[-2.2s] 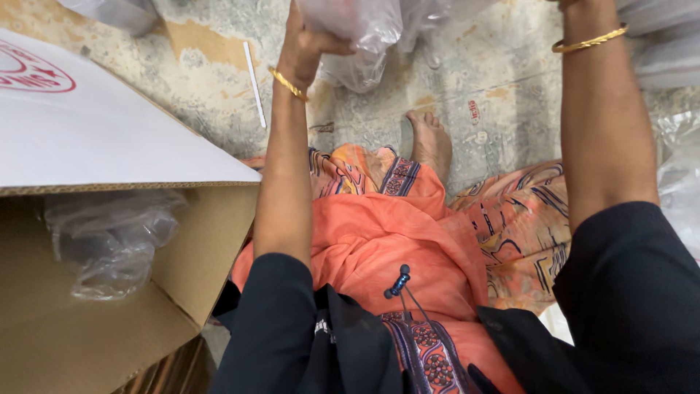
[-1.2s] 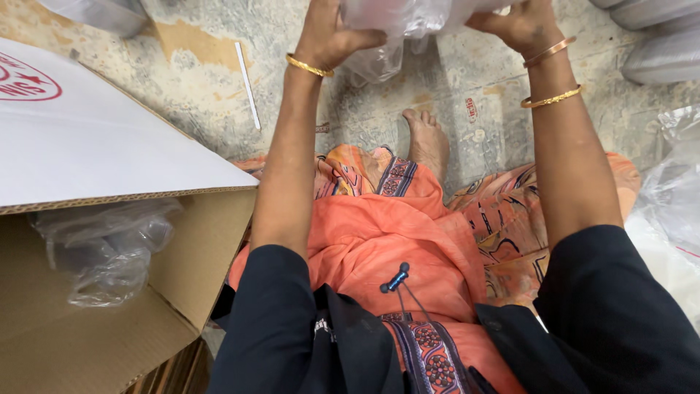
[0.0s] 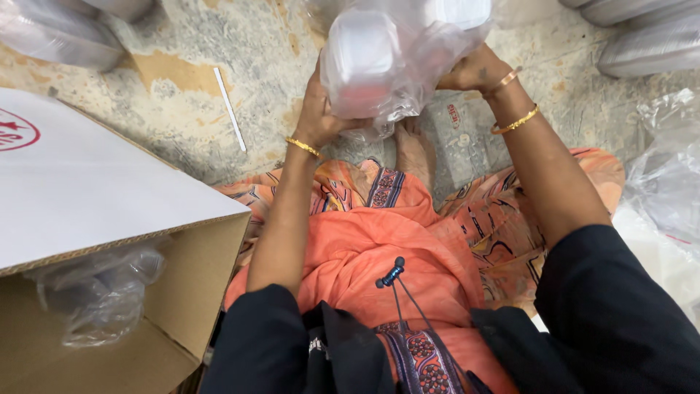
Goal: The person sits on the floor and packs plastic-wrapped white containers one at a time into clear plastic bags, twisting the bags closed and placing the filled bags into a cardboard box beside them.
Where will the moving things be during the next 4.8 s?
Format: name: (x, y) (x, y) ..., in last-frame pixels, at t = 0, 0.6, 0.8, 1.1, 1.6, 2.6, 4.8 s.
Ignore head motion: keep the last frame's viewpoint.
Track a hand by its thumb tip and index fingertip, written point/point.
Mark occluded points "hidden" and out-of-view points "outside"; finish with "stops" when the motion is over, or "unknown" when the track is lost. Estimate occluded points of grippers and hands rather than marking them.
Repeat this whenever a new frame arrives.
bagged stack of white containers: (363, 63) (345, 51) (346, 46) (353, 40) (353, 50) (363, 71) hidden
bagged stack of white containers: (451, 27) (451, 20) (469, 28) (473, 22) (483, 17) (447, 70) hidden
left hand: (369, 118)/(347, 44) (358, 111)/(338, 42) (359, 107)/(339, 36) (366, 103)/(336, 23) (368, 106)/(345, 40) (374, 102)/(352, 60) (345, 133)/(345, 117)
right hand: (422, 85)/(413, 46) (416, 84)/(403, 30) (430, 84)/(416, 30) (445, 66)/(431, 19) (432, 14)/outside (409, 78)/(419, 24) unknown

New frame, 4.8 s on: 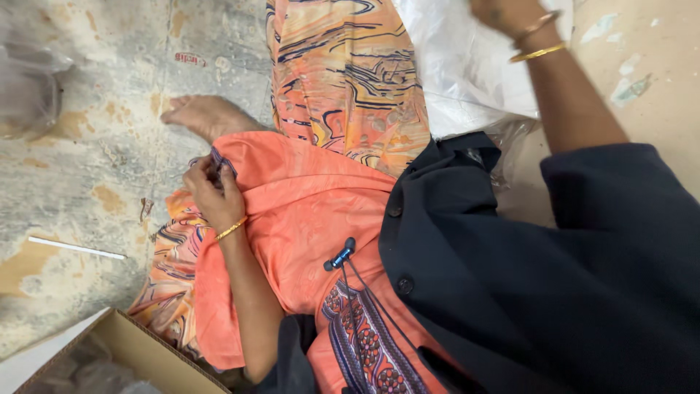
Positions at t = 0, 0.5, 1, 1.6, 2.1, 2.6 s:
bunch of clear plastic bags: hidden hidden outside (379, 23) (327, 25) (238, 57)
left hand: (225, 169)/(210, 160) (210, 142)/(201, 132) (444, 8)/outside outside (259, 71)/(250, 68) (126, 74)/(128, 24)

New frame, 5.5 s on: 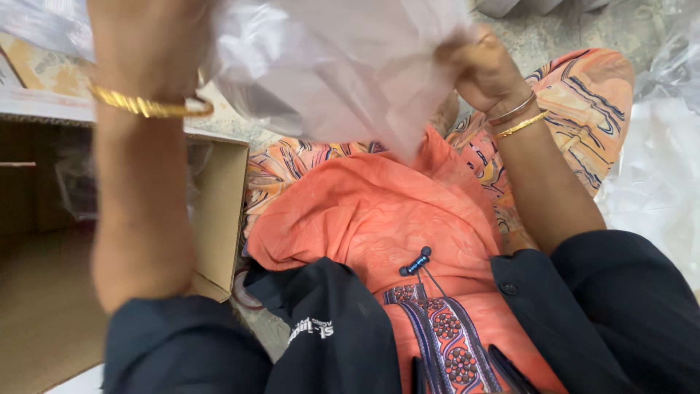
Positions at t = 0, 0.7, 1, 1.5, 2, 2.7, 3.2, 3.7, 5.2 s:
bunch of clear plastic bags: (339, 71) (380, 98) (423, 140) (410, 81) (411, 100) (416, 119) (412, 113) (415, 101) (506, 64)
right hand: (440, 54)/(437, 45) (433, 77)/(435, 74) (432, 112)/(429, 102) (399, 146)/(441, 42) (449, 62)/(452, 42) (464, 57)/(452, 47) (430, 94)/(431, 53) (462, 111)/(431, 61) (567, 23)/(559, 8)

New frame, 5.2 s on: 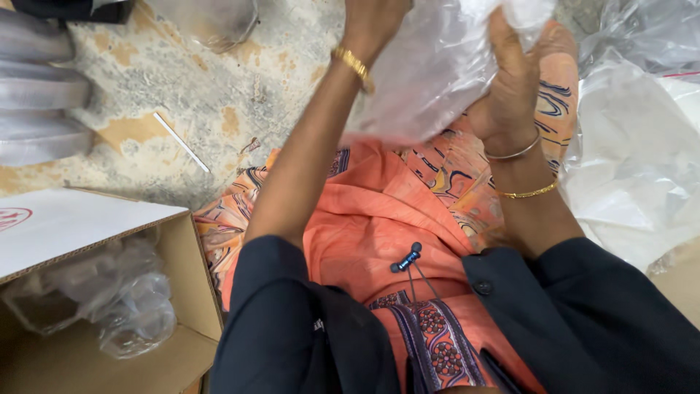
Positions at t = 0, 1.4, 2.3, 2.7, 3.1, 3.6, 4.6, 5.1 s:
bunch of clear plastic bags: (437, 68) (419, 79) (416, 88) (394, 103) (390, 128) (396, 139) (388, 137) (404, 85)
stack of small plastic containers: hidden (361, 33) hidden hidden (318, 65) (318, 65) (318, 65) (350, 32)
right hand: (490, 17)/outside outside outside (411, 33)/outside (400, 57)/(408, 28) (393, 60)/(409, 50) (411, 48)/(401, 62) (386, 4)/outside

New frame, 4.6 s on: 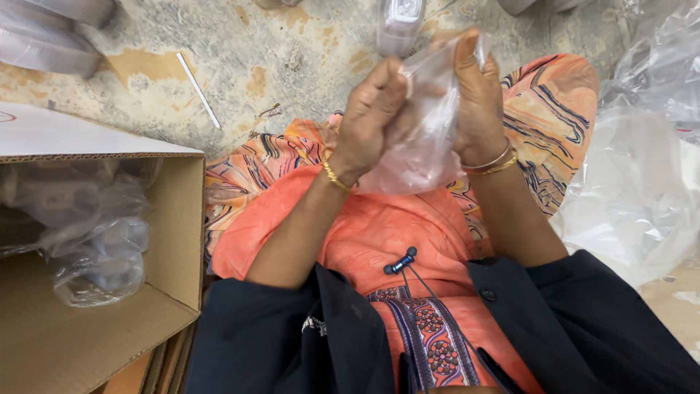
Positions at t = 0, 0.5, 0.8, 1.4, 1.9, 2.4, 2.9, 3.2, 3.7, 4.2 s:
bunch of clear plastic bags: (421, 126) (424, 94) (432, 65) (404, 71) (434, 96) (429, 120) (418, 121) (400, 110) (452, 76) (431, 72)
stack of small plastic containers: (400, 24) (393, 28) (318, 38) (271, 1) stops
stack of small plastic containers: hidden hidden hidden hidden hidden hidden (373, 39) (373, 39) (368, 56) (314, 11)
left hand: (406, 79)/(410, 85) (356, 3)/(351, 2) (297, 55)/(293, 52) (251, 28)/(208, 35) unknown
right hand: (464, 46)/(449, 58) (426, 16)/(432, 12) (347, 27)/(347, 6) (441, 9)/(446, 1) (465, 30)/(476, 35) (482, 30)/(478, 35) (465, 38)/(446, 53) (439, 79)/(451, 87) (388, 68)/(403, 33) (491, 5)/outside

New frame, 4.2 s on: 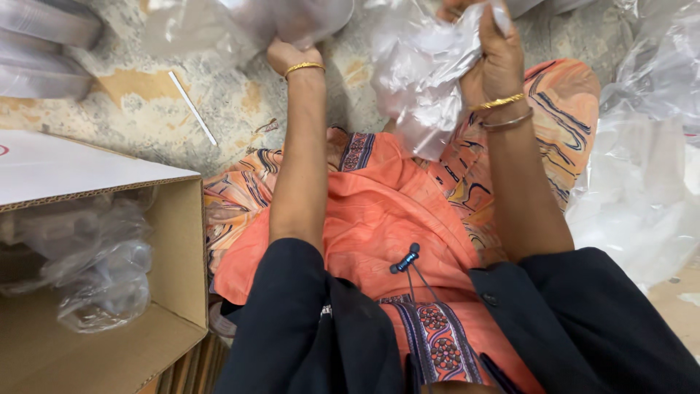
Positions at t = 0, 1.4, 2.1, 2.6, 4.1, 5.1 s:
bunch of clear plastic bags: (429, 79) (488, 105) (461, 91) (460, 100) (414, 89) (446, 91)
right hand: (488, 11)/(468, 4) (523, 59)/(541, 37) (504, 45)/(536, 42) (501, 49)/(512, 48) (424, 31)/(433, 24) (468, 34)/(484, 24)

